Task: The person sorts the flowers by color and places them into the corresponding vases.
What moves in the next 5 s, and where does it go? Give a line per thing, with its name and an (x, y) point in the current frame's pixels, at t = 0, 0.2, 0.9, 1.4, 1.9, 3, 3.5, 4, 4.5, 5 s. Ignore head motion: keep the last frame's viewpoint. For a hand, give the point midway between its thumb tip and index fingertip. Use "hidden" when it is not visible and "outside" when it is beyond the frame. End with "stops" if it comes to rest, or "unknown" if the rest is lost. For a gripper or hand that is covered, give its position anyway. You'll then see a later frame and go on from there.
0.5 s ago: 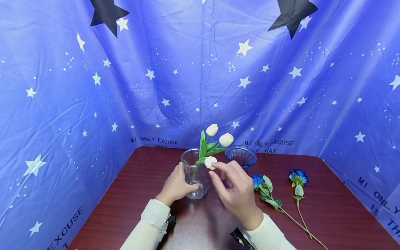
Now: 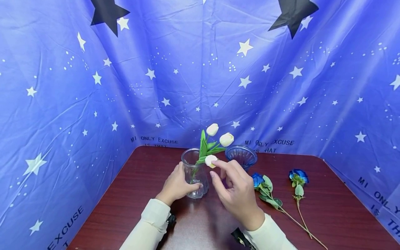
right hand: (218, 169) (219, 169) (246, 161) (266, 152) (267, 156) (257, 173) (257, 179) (257, 181) (258, 183) (261, 184)

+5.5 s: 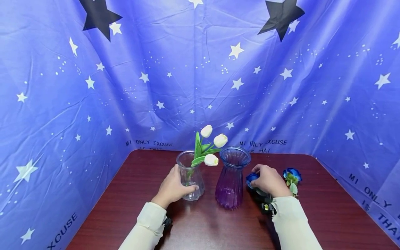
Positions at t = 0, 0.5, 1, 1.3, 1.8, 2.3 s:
blue rose: (252, 180) (254, 173) (260, 165) (263, 160) (267, 156) (272, 153)
right hand: (258, 180) (257, 172) (264, 159) (267, 157) (271, 152) (278, 149)

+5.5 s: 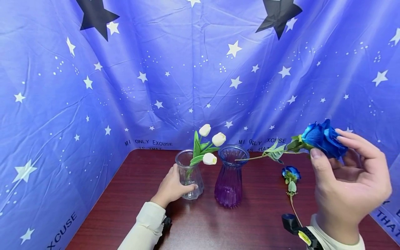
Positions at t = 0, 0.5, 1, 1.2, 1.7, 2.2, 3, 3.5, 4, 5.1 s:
blue rose: hidden (297, 138) (289, 137) (285, 137) (276, 138) (265, 138) (254, 140) (248, 141) (242, 143) (233, 146)

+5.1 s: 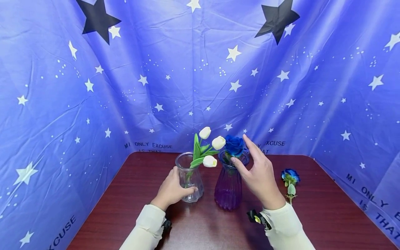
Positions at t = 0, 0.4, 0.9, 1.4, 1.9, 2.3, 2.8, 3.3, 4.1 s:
blue rose: (290, 178) (290, 178) (290, 178) (290, 178) (290, 178) (290, 178) (292, 172) (291, 171) (292, 156)
right hand: (243, 147) (245, 147) (256, 149) (288, 158) (297, 170) (294, 179) (296, 187) (298, 187) (299, 165)

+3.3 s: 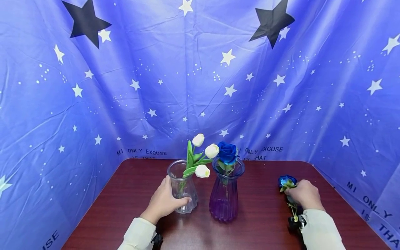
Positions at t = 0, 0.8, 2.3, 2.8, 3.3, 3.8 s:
blue rose: (288, 183) (288, 167) (292, 147) (297, 147) (300, 147) (307, 147)
right hand: (297, 194) (297, 172) (304, 151) (306, 150) (310, 150) (318, 152)

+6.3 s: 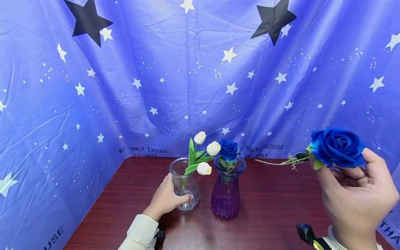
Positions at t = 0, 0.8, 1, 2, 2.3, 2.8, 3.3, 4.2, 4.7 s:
blue rose: hidden hidden (336, 153) (331, 152) (329, 152) (325, 152) (323, 152) (315, 152) (310, 153)

